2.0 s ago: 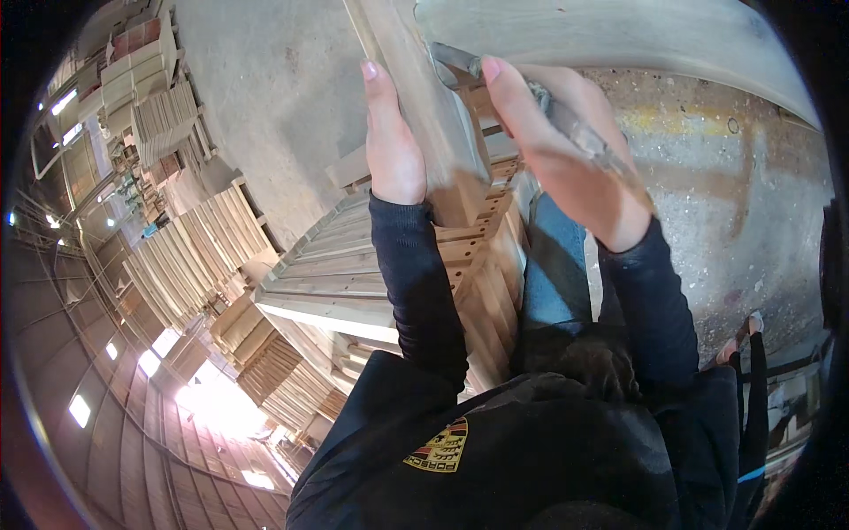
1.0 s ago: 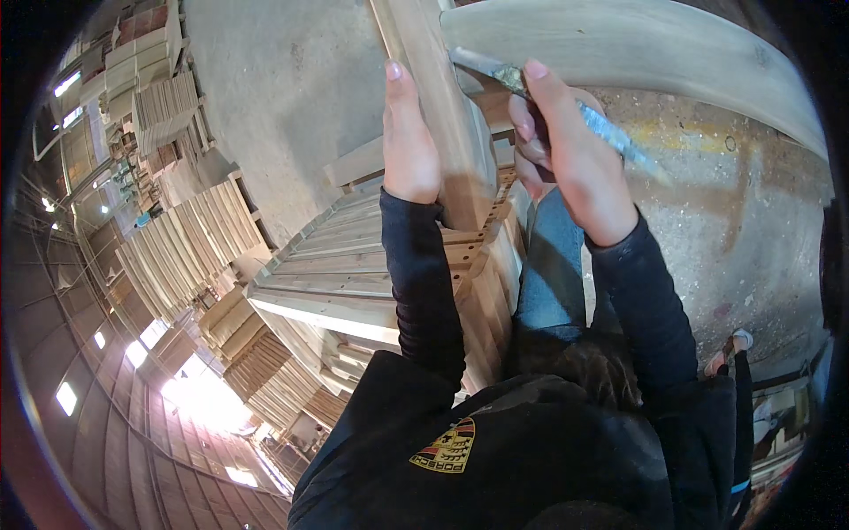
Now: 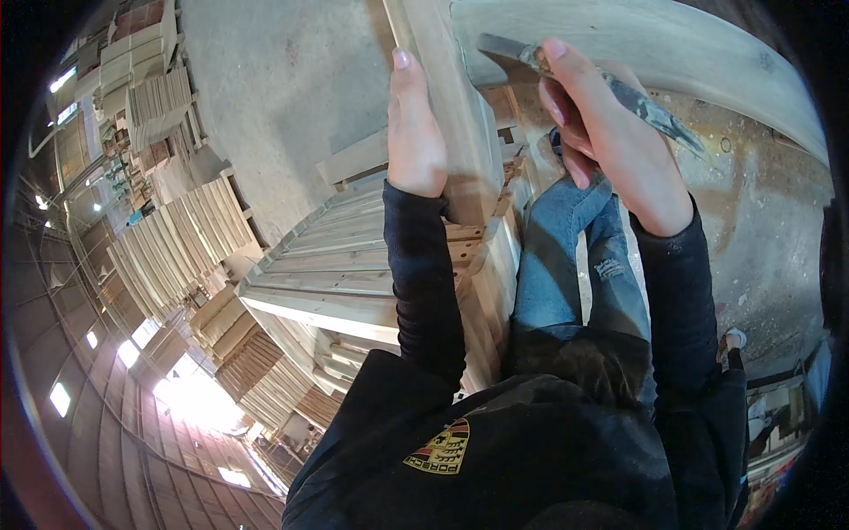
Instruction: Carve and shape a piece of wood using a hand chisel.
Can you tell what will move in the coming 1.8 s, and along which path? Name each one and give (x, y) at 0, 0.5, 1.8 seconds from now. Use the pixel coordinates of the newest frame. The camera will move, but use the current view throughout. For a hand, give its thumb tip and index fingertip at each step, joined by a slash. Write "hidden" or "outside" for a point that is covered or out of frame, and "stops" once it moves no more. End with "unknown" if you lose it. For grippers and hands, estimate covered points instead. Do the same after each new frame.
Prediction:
metal hand chisel: (590, 79) (564, 91) (623, 14)
left hand: (386, 59)/(446, 53) (379, 53)/(455, 57) outside
right hand: (555, 41)/(574, 123) (537, 58)/(520, 126) outside/(612, 21)

